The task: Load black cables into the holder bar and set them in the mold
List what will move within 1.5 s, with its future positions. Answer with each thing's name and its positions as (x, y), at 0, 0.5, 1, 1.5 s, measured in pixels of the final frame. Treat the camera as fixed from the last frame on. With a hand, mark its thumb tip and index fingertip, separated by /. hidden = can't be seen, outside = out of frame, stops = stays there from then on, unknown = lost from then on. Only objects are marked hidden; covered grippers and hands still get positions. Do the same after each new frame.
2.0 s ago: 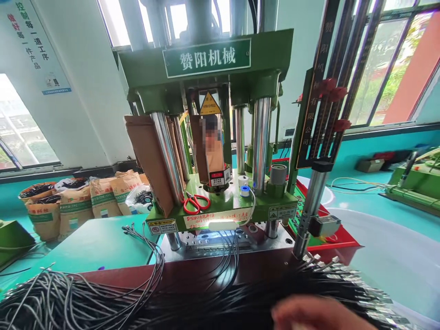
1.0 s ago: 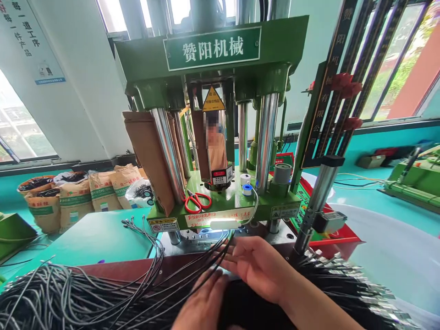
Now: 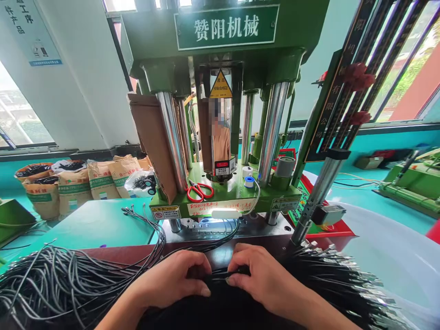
left hand: (209, 296)/(208, 281) (204, 287)/(205, 282) (201, 306)/(202, 285) (203, 282)/(205, 288)
right hand: (230, 280)/(231, 277) (228, 285)/(229, 285) (229, 299)/(228, 283) (227, 286)/(227, 283)

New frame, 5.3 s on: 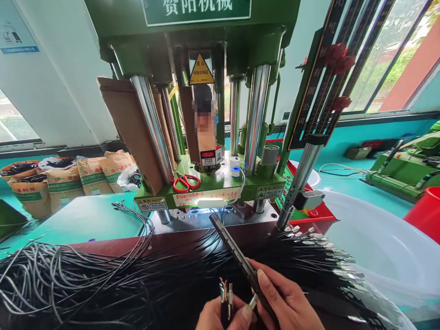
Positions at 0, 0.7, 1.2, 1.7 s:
bunch of black cables: hidden hidden (216, 297) (229, 305)
right hand: (256, 272)/(242, 264) (253, 276)/(240, 263) (263, 277)/(247, 266) (261, 281)/(245, 269)

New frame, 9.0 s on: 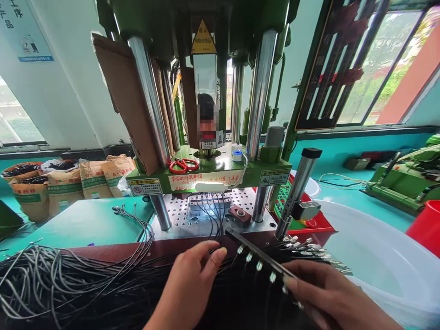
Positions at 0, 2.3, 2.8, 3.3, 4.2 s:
dark metal holder bar: (273, 267) (252, 238) (252, 238) (252, 238) (258, 239)
dark metal holder bar: (210, 201) hidden (214, 200) (190, 225) (188, 213)
bunch of black cables: (254, 293) (242, 260) (242, 260) (242, 260) (250, 264)
left hand: (225, 250)/(222, 248) (213, 226)/(219, 227) unknown

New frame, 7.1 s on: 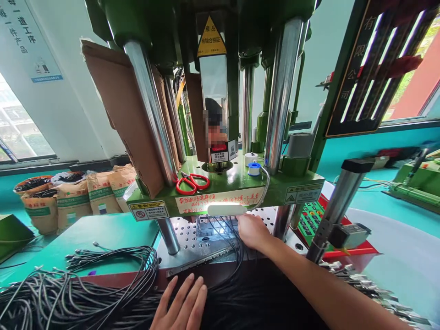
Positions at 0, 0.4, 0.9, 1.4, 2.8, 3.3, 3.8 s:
left hand: outside/(207, 291) (212, 243)/(212, 224) (205, 237)/(211, 220) (208, 239)/(216, 221) (221, 235)/(227, 218) (215, 231)/(220, 216) (219, 227)/(219, 217)
right hand: (242, 225)/(236, 222) (228, 220)/(227, 222) (227, 224)/(224, 221) (229, 224)/(225, 223) (232, 218)/(229, 216) (230, 218)/(229, 217) (225, 222)/(224, 216)

